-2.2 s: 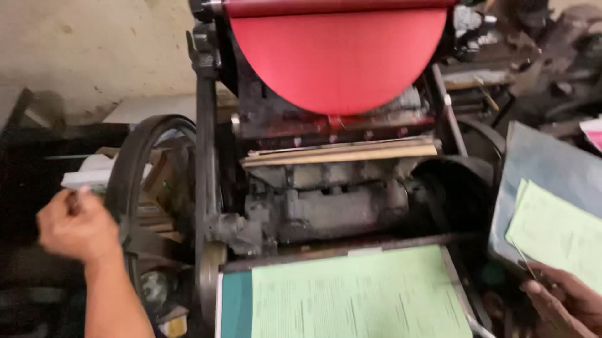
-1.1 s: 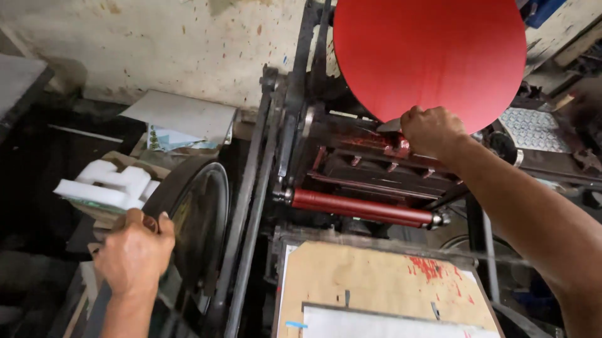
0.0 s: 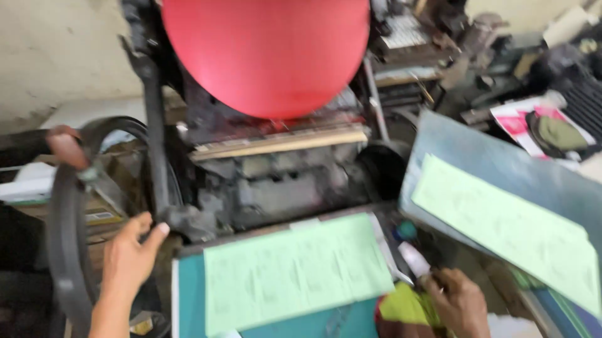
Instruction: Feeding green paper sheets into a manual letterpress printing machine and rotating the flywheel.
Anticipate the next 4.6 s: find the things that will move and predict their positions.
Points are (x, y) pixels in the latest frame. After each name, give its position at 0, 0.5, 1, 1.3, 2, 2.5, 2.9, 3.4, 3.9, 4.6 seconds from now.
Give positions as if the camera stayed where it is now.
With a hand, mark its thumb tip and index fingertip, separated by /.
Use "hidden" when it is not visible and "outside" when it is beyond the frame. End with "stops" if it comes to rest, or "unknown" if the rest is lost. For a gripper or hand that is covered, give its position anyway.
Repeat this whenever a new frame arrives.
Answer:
orange-handled lever: (89, 174) (89, 174) (89, 174) (89, 174) (89, 174) (89, 174) (89, 174) (89, 174) (89, 174) (115, 201)
green paper sheet: (296, 272) (319, 274) (321, 273) (314, 268) (315, 265) (307, 268) stops
green paper sheet: (508, 230) (508, 230) (508, 230) (508, 230) (508, 230) (508, 230) (508, 230) (508, 230) (515, 249) (354, 192)
left hand: (164, 229)/(145, 216) (253, 323)/(213, 283) (260, 329)/(217, 278) (262, 323)/(219, 273) (251, 327)/(211, 282) (218, 334)/(182, 314) (215, 328)/(186, 315) (208, 319)/(177, 307) (430, 258)/(448, 235) (114, 165)/(62, 133)
right hand: (421, 277)/(429, 276) (442, 262)/(454, 261) (384, 293)/(385, 245) (382, 287)/(381, 242) (436, 282)/(436, 271) (411, 250)/(403, 236) (490, 185)/(505, 173) (443, 251)/(460, 225) (467, 256)/(458, 242) (423, 209)/(410, 202)

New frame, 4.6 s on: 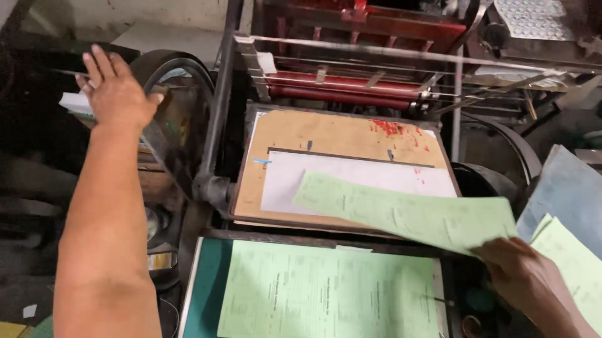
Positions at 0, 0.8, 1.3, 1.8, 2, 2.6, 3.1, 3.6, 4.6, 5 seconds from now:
orange-handled lever: (155, 141) (122, 210) (96, 266) stops
green paper sheet: (409, 211) hidden hidden (356, 180) (342, 224) (323, 284) (341, 291) (341, 291) hidden hidden
green paper sheet: (574, 263) (574, 263) outside (466, 256) (401, 201) (348, 153) (348, 153) (348, 153) (328, 289) (328, 275)
green paper sheet: hidden hidden (575, 268) (575, 268) (575, 268) (575, 268) outside (487, 292) (357, 147) (357, 147)
green paper sheet: hidden hidden hidden hidden hidden hidden hidden (563, 264) (563, 264) (592, 306)
right hand: (489, 263)/(475, 249) (492, 290)/(531, 266) outside/(522, 319) (551, 325)/(545, 316) (487, 248)/(480, 240) (407, 231)/(410, 201) (533, 323)/(541, 304) outside (445, 245)/(448, 224) (541, 326)/(552, 305)

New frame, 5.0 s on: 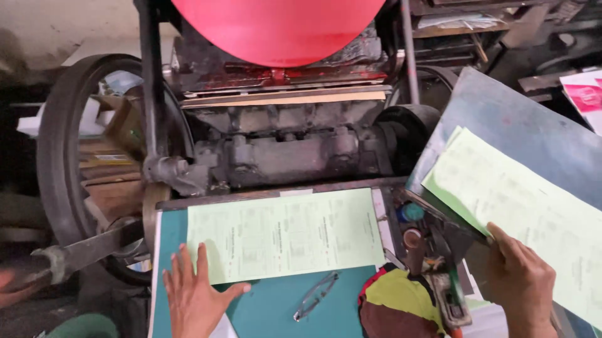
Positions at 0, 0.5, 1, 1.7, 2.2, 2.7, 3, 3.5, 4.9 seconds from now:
green paper sheet: (282, 119) (282, 119) (281, 217) (287, 246) (270, 242) (270, 242) (270, 242) hidden hidden
green paper sheet: (522, 216) (445, 217) (311, 153) hidden hidden (284, 143) (283, 221) (281, 248) (271, 274)
green paper sheet: hidden (489, 183) (489, 183) (489, 183) (496, 210) (406, 181) (305, 148) (283, 117) (280, 216)
green paper sheet: hidden hidden hidden hidden hidden (435, 173) (435, 173) (435, 173) (301, 150)
left hand: (248, 282)/(202, 243) (338, 218)/(342, 207) (246, 237)/(255, 221) (243, 298)/(201, 257) (354, 249)/(347, 217) (291, 188)/(274, 156) (250, 248)/(256, 230) (283, 296)/(268, 265) (236, 240)/(243, 226)
right hand: (485, 246)/(490, 225) (499, 282)/(492, 265) (385, 163)/(378, 160) (428, 214)/(448, 182) (465, 246)/(460, 234) (499, 235)/(488, 223) (382, 154)/(377, 151) (357, 187)/(354, 160) (386, 160)/(380, 157)

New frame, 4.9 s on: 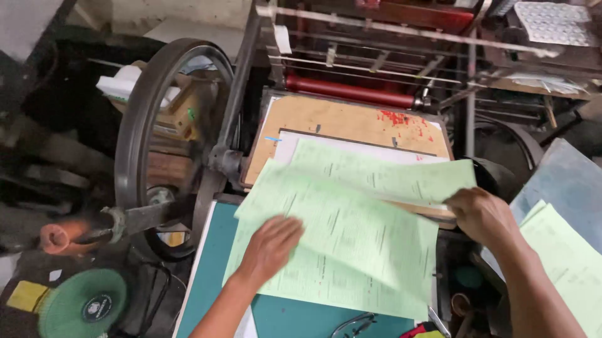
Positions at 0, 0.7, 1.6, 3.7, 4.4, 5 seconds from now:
green paper sheet: (339, 230) (329, 258) (337, 264) hidden hidden hidden
green paper sheet: (381, 174) hidden (363, 159) (333, 268) hidden hidden
green paper sheet: (569, 263) (569, 263) hidden (344, 170) (334, 267) (346, 270)
green paper sheet: hidden hidden (567, 240) (435, 223) (366, 142) (363, 154)
green paper sheet: hidden hidden hidden (577, 269) (577, 269) outside
left hand: (289, 239)/(301, 228) (274, 297)/(244, 242) (360, 206)/(357, 173) (328, 209)/(323, 192) (271, 305)/(248, 246) (414, 303)/(410, 259)
right hand: (457, 209)/(451, 204) (477, 257)/(495, 232) unknown

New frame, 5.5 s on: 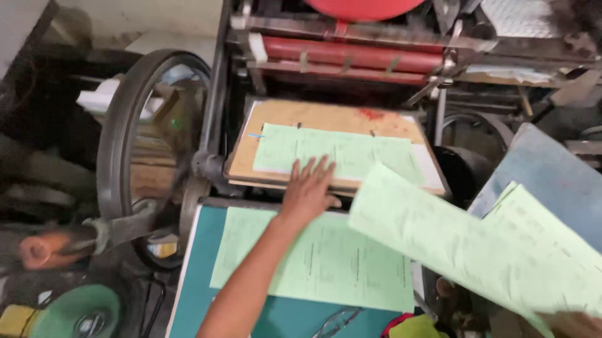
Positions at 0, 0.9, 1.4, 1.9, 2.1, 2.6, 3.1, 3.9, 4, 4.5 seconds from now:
green paper sheet: (334, 155) (314, 256) (319, 254) (319, 254) (319, 254) hidden hidden hidden hidden hidden
green paper sheet: (465, 208) (336, 127) (336, 135) (337, 144) (315, 186) (311, 258) (320, 252) (321, 258) (321, 258) hidden
green paper sheet: (550, 230) (550, 230) (546, 254) (461, 235) (395, 182) (331, 159) (332, 158) (335, 157) (315, 155) (303, 266)
green paper sheet: hidden hidden hidden (531, 222) (531, 222) (531, 222) (554, 258) (446, 227) (411, 197) (325, 159)
left hand: (337, 202)/(331, 171) (258, 299)/(227, 242) (436, 297)/(447, 265) (335, 196)/(328, 160) (297, 200)/(303, 186) (265, 305)/(237, 251) (270, 293)/(235, 237) (329, 201)/(322, 165) (313, 205)/(305, 184) (264, 302)/(259, 270)

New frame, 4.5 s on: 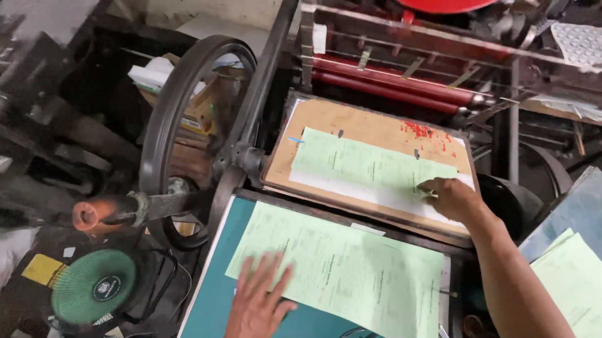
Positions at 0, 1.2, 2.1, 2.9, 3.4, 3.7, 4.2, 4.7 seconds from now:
green paper sheet: (372, 166) (403, 141) (351, 265) (375, 267) (375, 267) (375, 267) hidden hidden
green paper sheet: (574, 282) (530, 301) (383, 157) (381, 166) (380, 172) (358, 252) (355, 265) (370, 266)
green paper sheet: hidden outside outside outside (483, 243) (396, 177) (399, 140) (392, 154)
left hand: (291, 298)/(291, 265) (432, 254)/(441, 245) (337, 322)/(330, 278) outside/(564, 324) (359, 215)/(359, 179) (298, 266)/(315, 252) (282, 303)/(269, 244) (424, 306)/(432, 266)
right hand: (427, 200)/(422, 188) outside (436, 212)/(432, 190) outside (568, 328)/(559, 317) (475, 214)/(466, 209) (464, 264)/(465, 242) outside

